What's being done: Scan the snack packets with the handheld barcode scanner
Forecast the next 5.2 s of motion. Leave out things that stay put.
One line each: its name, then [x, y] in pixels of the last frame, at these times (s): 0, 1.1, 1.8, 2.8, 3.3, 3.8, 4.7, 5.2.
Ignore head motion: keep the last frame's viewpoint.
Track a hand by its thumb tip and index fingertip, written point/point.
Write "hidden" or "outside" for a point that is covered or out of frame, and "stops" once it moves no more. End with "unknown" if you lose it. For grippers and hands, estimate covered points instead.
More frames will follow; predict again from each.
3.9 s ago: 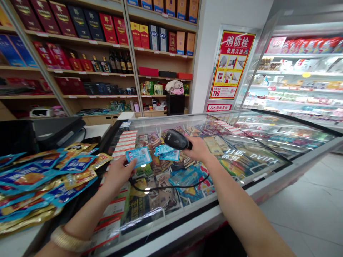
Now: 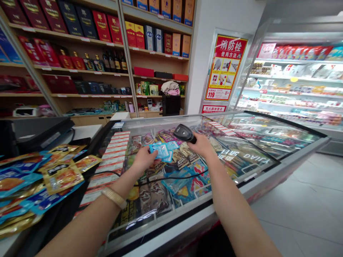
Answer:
black handheld barcode scanner: [184, 133] [174, 139] [164, 145] [156, 156] [156, 156] [185, 130] [179, 135] [173, 140]
blue snack packet: [160, 150] [162, 172] stops
gold snack packet: [62, 176] [59, 178] [116, 145] [117, 149] [117, 150] [150, 139] [159, 163] [159, 163]
left hand: [158, 151]/[158, 150] [83, 178]/[76, 175] [114, 153]/[114, 145] [118, 159]/[116, 147] [118, 159]/[115, 147] [146, 153]/[150, 141] outside unknown
right hand: [187, 143]/[187, 138] [178, 149]/[177, 144] [170, 156]/[167, 151] [165, 166]/[160, 160] [165, 166]/[160, 160] [187, 140]/[188, 136] [181, 145]/[183, 139] [177, 150]/[176, 145]

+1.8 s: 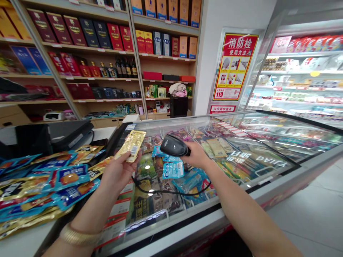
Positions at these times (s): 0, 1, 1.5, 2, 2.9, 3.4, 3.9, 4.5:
black handheld barcode scanner: [174, 146] [167, 156] [167, 156] [194, 131] [188, 136] [182, 141] [182, 140] [171, 150]
gold snack packet: [131, 145] [132, 149] [132, 150] [161, 139] [172, 162] stops
gold snack packet: hidden hidden hidden hidden outside outside [40, 164] [143, 151]
left hand: [129, 152]/[129, 145] [132, 158]/[130, 147] [132, 158]/[129, 147] [157, 153]/[161, 141] [14, 202]/[6, 184] unknown
right hand: [180, 156]/[177, 151] [176, 165]/[170, 159] [175, 165]/[171, 160] [196, 141]/[197, 137] [190, 145]/[192, 139] [186, 150]/[185, 145] [185, 149]/[184, 144] [177, 160]/[175, 153]

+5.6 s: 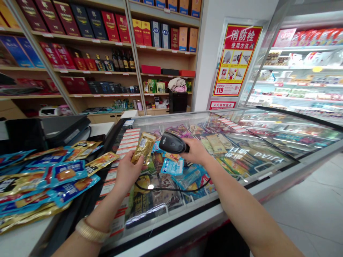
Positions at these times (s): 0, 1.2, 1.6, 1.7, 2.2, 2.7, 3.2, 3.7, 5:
black handheld barcode scanner: [173, 143] [194, 130] [189, 132] [188, 133] [185, 133] [175, 141] [166, 152] [167, 152] [192, 131]
gold snack packet: [144, 148] [172, 152] stops
blue snack packet: outside outside outside outside hidden [133, 144] [140, 150] [140, 151] [164, 146]
gold snack packet: [101, 163] [101, 163] [101, 163] [101, 163] [101, 163] [101, 163] [101, 163] [101, 163] [108, 159]
right hand: [179, 153]/[177, 147] [195, 138]/[198, 135] [191, 141]/[192, 136] [190, 142]/[191, 138] [187, 144]/[188, 138] [180, 152]/[178, 148] [175, 162]/[170, 157] [175, 162]/[171, 158] [193, 140]/[195, 134]

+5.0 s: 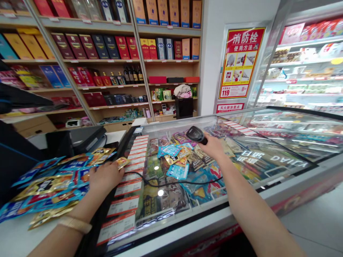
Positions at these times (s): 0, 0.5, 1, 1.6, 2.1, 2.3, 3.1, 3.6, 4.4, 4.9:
black handheld barcode scanner: [196, 135] [193, 137] [186, 139] [171, 157] [171, 156] [173, 153] [198, 135] [194, 136] [184, 141] [172, 161]
gold snack packet: [121, 163] [125, 150] [139, 158] [146, 156] [146, 156] [145, 156] [172, 150] [168, 152] stops
blue snack packet: [86, 176] [86, 176] [86, 176] [86, 176] [86, 176] [86, 176] [86, 176] [107, 171] [133, 156] [143, 161]
left hand: [122, 167]/[118, 167] [120, 155]/[121, 158] [143, 157]/[143, 151] [149, 164]/[151, 158] [150, 165]/[151, 158] [150, 165]/[150, 156] [169, 153]/[168, 142] [121, 167]/[110, 158] [121, 148]/[140, 148] [135, 153]/[150, 153]
right hand: [198, 143]/[200, 138] [195, 145]/[197, 140] [190, 149]/[189, 145] [180, 165]/[177, 162] [179, 165]/[176, 161] [181, 162]/[177, 157] [199, 143]/[202, 137] [195, 144]/[199, 140] [188, 151]/[187, 147] [179, 169]/[177, 165]

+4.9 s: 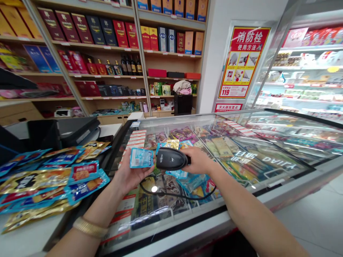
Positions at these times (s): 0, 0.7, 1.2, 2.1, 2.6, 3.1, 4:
black handheld barcode scanner: [172, 158] [170, 161] [201, 131] [204, 132] [195, 134] [193, 132] [169, 162]
blue snack packet: [142, 158] [144, 159] [154, 143] [169, 148] stops
blue snack packet with red label: [85, 171] [85, 171] [85, 171] [85, 171] [86, 172] [108, 167] [144, 159]
left hand: [132, 149]/[148, 149] [136, 150]/[149, 150] [156, 143]/[157, 139] [134, 167]/[131, 151] [98, 175]/[92, 173] unknown
right hand: [180, 167]/[177, 164] [179, 171]/[174, 166] [203, 140]/[205, 136] [204, 139]/[208, 136] [195, 142]/[199, 139] [195, 143]/[196, 138] [179, 169]/[175, 165]

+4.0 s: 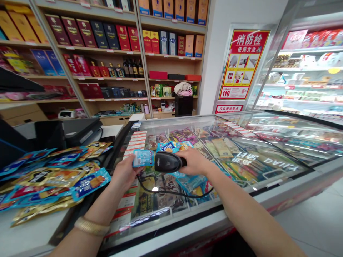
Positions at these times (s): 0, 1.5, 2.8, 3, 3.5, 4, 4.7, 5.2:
black handheld barcode scanner: [169, 162] [197, 133] [183, 139] [176, 147] [170, 157] [169, 159] [186, 138] [195, 131]
blue snack packet with red label: [144, 158] hidden [170, 146] [170, 146] [170, 146] [170, 146] [170, 146] hidden
blue snack packet: [91, 184] [91, 184] [131, 146] [139, 150] [143, 154] [144, 155] [153, 151] [174, 146]
right hand: [178, 169]/[174, 165] [200, 142]/[200, 136] [187, 149]/[186, 145] [181, 158]/[179, 152] [176, 167]/[175, 162] [176, 168]/[174, 164] [189, 149]/[187, 144] [195, 141]/[198, 137]

